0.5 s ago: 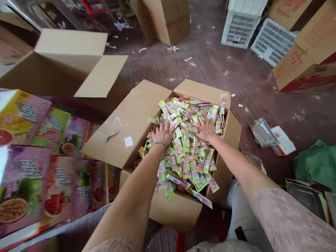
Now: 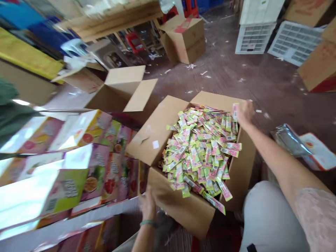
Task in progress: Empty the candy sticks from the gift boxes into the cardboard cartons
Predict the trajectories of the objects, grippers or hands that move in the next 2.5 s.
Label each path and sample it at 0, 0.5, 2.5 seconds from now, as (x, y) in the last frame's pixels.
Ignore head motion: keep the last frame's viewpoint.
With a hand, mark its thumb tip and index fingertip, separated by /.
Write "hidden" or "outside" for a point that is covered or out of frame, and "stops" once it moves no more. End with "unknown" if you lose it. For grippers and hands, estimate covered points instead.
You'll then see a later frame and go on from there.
cardboard carton filled with candy sticks: (197, 155) (199, 163) (189, 142)
right hand: (239, 105)/(240, 104) (249, 109)/(239, 117) (209, 155)/(211, 144)

